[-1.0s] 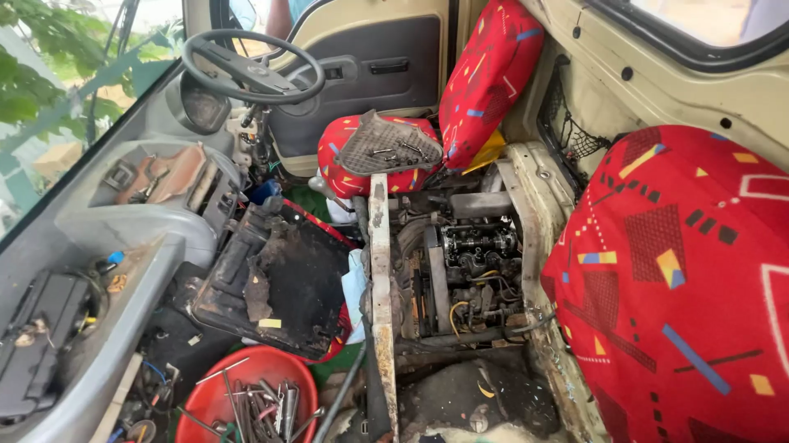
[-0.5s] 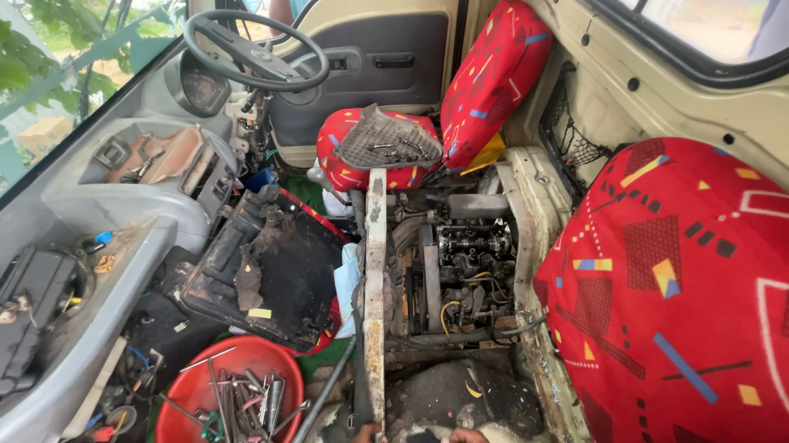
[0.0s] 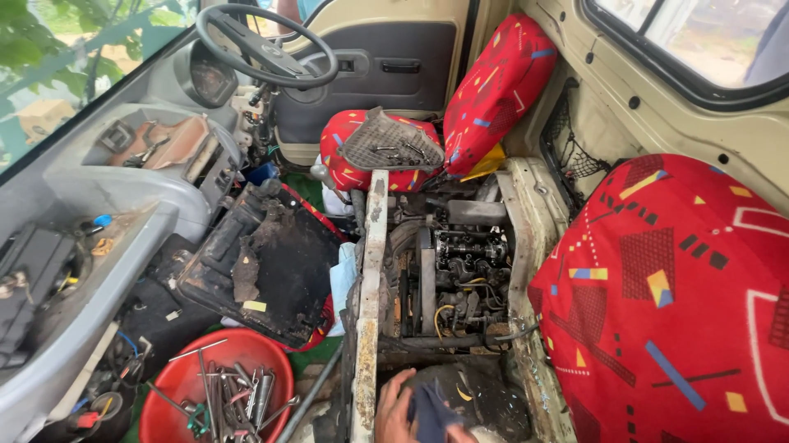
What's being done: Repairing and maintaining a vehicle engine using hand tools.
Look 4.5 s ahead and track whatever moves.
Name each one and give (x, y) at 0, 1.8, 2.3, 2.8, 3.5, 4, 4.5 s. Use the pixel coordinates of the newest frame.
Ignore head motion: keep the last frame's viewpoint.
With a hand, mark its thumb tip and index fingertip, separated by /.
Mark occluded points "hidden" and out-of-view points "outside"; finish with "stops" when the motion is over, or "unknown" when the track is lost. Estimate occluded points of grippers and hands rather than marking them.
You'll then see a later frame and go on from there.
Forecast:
dark navy cloth rag: (430, 416) (403, 421) (426, 402) (410, 389) (402, 415) (459, 398) (467, 393)

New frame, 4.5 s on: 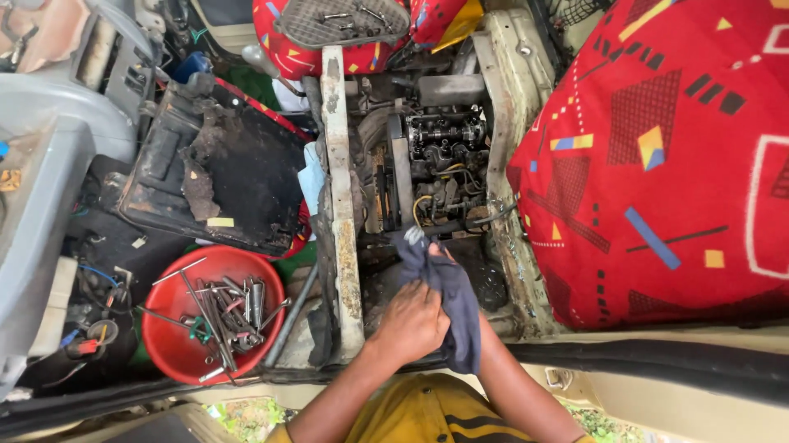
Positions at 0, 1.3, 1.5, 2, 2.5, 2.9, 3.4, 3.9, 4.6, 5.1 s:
dark navy cloth rag: (449, 298) (382, 313) (368, 341) (380, 337) (389, 339) (380, 357) stops
left hand: (440, 308)/(435, 284) (365, 276)/(370, 275) (368, 302)/(364, 307) (393, 348)/(390, 344) (391, 352)/(388, 347) (350, 357)/(347, 352) (272, 338)/(270, 335) (231, 339)/(226, 335) (241, 350)/(203, 357) (255, 356)/(234, 366)
right hand: (434, 248)/(418, 248) (389, 308)/(385, 290) (462, 287)/(448, 283) (463, 284)/(439, 289) (454, 301)/(447, 305) (477, 290)/(477, 299) (432, 331)/(441, 326) (439, 313)/(449, 308) stops

